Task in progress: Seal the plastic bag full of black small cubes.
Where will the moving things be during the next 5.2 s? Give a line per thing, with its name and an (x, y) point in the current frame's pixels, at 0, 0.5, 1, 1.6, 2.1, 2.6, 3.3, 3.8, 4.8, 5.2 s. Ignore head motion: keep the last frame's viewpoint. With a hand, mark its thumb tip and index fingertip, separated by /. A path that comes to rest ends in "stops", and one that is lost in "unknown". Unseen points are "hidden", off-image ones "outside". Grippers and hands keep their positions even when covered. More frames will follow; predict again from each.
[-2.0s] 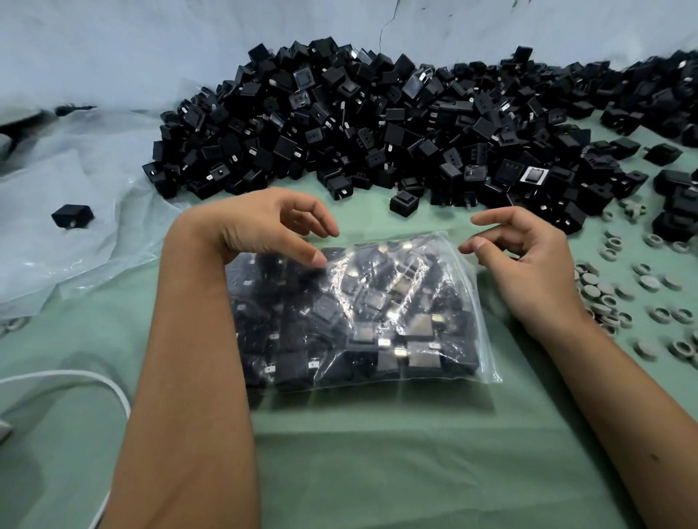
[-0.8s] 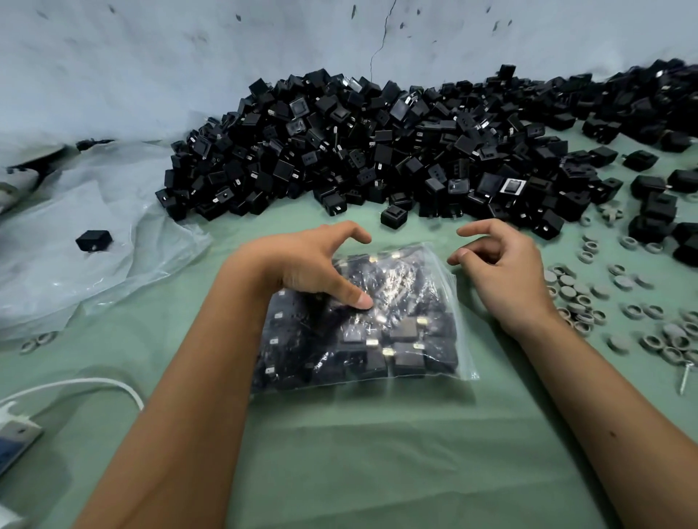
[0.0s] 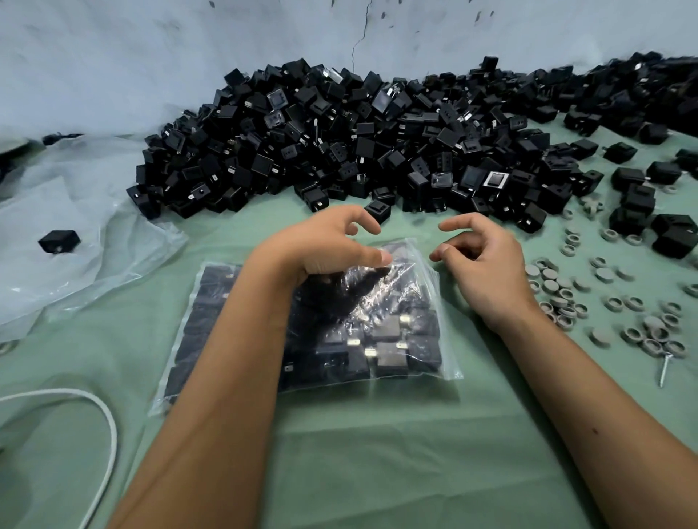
small black cube: hidden hidden hidden hidden hidden hidden hidden (464, 246) (426, 287) hidden
left hand: (391, 258)/(384, 231) (316, 248)/(329, 233) (297, 314)/(328, 252) (332, 319)/(357, 248) (352, 303)/(353, 226) (374, 286)/(371, 220) (418, 249)/(451, 251) (410, 268)/(426, 266) (406, 265)/(412, 254) (412, 262)/(419, 252)
right hand: (445, 245)/(440, 227) (446, 246)/(441, 228) (444, 246)/(441, 228) (444, 246)/(440, 228) (444, 246)/(440, 228) (444, 247)/(440, 228) (453, 239)/(470, 201) (447, 254)/(455, 227) (425, 307)/(416, 256) (409, 280)/(417, 257)

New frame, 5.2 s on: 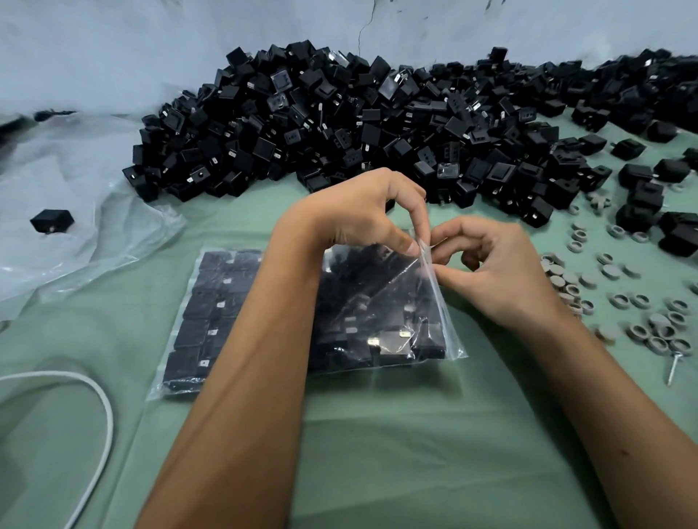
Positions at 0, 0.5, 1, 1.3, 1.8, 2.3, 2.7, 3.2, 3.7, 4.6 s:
small black cube: hidden hidden (429, 191) (415, 196) (439, 248) (408, 278) hidden hidden hidden hidden
small black cube: hidden hidden hidden hidden (445, 212) (445, 212) (445, 212) (443, 213) (440, 234) hidden
left hand: (418, 252)/(425, 242) (420, 250)/(429, 239) (419, 267)/(430, 258) (415, 266)/(423, 256) (416, 257)/(422, 246) (419, 248)/(423, 238) (419, 247)/(425, 239) (419, 252)/(425, 243) (422, 255)/(436, 246) (420, 240)/(427, 232)
right hand: (414, 271)/(423, 248) (408, 264)/(407, 239) (429, 206)/(427, 175) (416, 210)/(409, 189) (436, 258)/(440, 238) (424, 286)/(425, 269) (411, 285)/(406, 273) (450, 207)/(451, 213) (433, 244)/(431, 213) (416, 262)/(433, 224)

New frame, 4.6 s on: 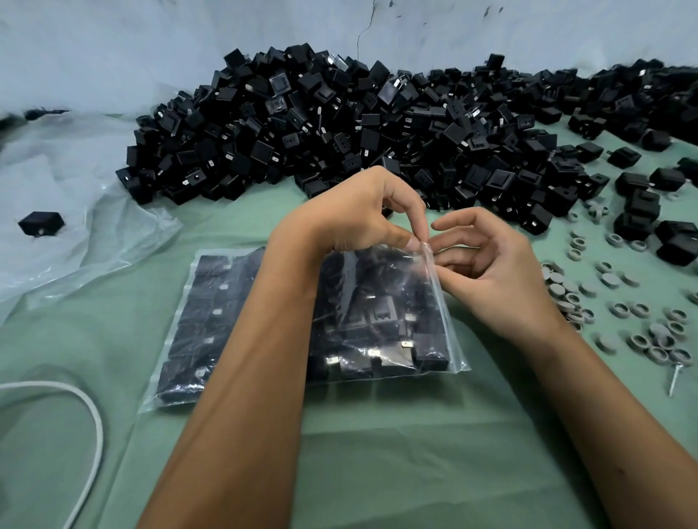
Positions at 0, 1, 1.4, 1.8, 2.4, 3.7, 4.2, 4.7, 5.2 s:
small black cube: hidden hidden hidden (422, 220) (433, 255) hidden hidden hidden hidden
small black cube: hidden hidden hidden hidden (458, 216) hidden (445, 251) (417, 278) (399, 300)
left hand: (421, 248)/(428, 239) (413, 264)/(420, 257) (414, 264)/(419, 254) (413, 264)/(417, 256) (415, 253)/(417, 245) (423, 250)/(427, 242) stops
right hand: (417, 269)/(435, 232) (392, 233)/(372, 184) (401, 226)/(397, 192) (410, 232)/(409, 217) (424, 277)/(426, 240) (436, 254)/(440, 214) (442, 266)/(448, 224) (435, 298)/(427, 234) (421, 290)/(437, 233)

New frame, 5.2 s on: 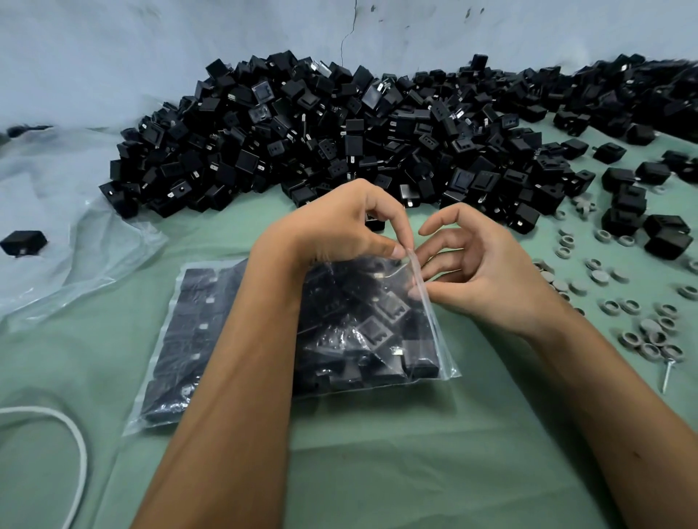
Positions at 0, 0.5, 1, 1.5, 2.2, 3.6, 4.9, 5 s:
small black cube: (450, 200) (450, 200) (440, 219) (423, 269) hidden hidden hidden hidden
small black cube: hidden hidden hidden hidden hidden (425, 221) (432, 272) (426, 277)
right hand: (408, 296)/(423, 237) (436, 237)/(442, 227) (427, 227)/(429, 213) (408, 267)/(406, 252) (405, 258)/(399, 250) (426, 244)/(429, 224) (413, 251)/(404, 262) (415, 262)/(402, 263)

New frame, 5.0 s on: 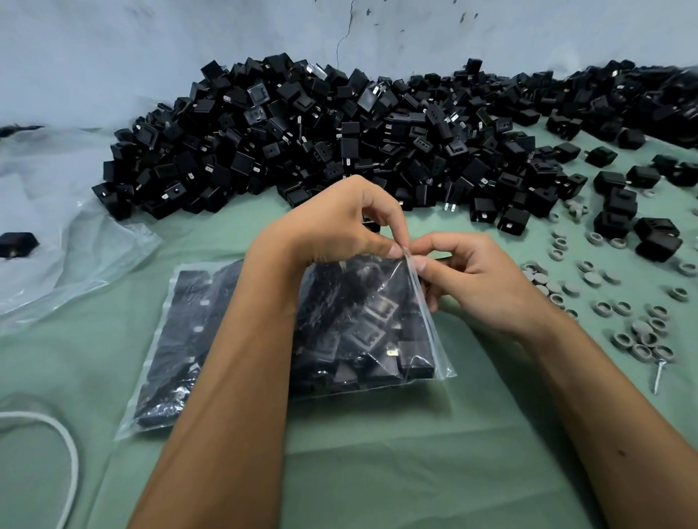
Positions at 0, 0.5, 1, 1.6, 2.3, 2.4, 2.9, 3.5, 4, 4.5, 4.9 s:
clear zip bag of black cubes: (292, 336) (292, 336) (293, 335) (294, 339) (309, 370) (314, 381) (370, 399) (372, 404) stops
left hand: (402, 254)/(405, 247) (405, 254)/(409, 248) (407, 254)/(412, 249) (447, 243)/(430, 274) (413, 222)/(395, 262) (397, 218)/(371, 257) (341, 236)/(319, 266) (381, 252)/(367, 263) (386, 259)/(369, 268) (382, 259)/(369, 266) (386, 258)/(375, 259)
right hand: (411, 264)/(397, 266) (406, 291)/(403, 282) (382, 282)/(401, 286) (420, 315)/(440, 327) (415, 272)/(425, 291) (408, 260)/(419, 279) (363, 223)/(365, 234) (384, 249)/(391, 243) (387, 247)/(399, 244) (390, 245)/(396, 246) (387, 255)/(397, 249)

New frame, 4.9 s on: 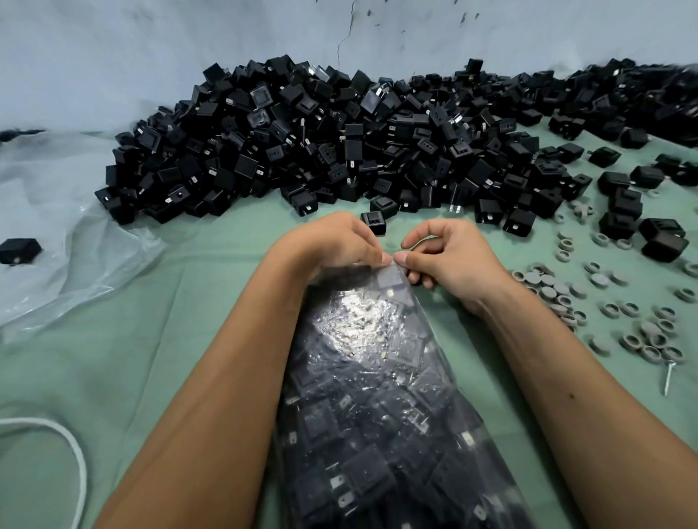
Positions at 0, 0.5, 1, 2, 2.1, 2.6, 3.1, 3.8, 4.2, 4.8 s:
clear zip bag of black cubes: (380, 412) (380, 415) (377, 414) (382, 415) (382, 414) (372, 414) (370, 417) (370, 412) (370, 399) (370, 394)
left hand: (392, 261)/(382, 263) (392, 262)/(383, 271) (392, 260)/(384, 274) (402, 259)/(385, 269) (401, 260)/(387, 270) (380, 265)/(376, 274) (379, 263)/(368, 277) (364, 268)/(367, 274) (346, 276)/(338, 276) (341, 277)/(336, 281)
right hand: (394, 259)/(404, 252) (395, 260)/(414, 249) (408, 257)/(417, 247) (405, 252)/(407, 249) (403, 251)/(402, 247) (397, 251)/(399, 241) (391, 255)/(404, 243) (390, 259)/(402, 248) (358, 261)/(362, 269) (358, 268)/(360, 276)

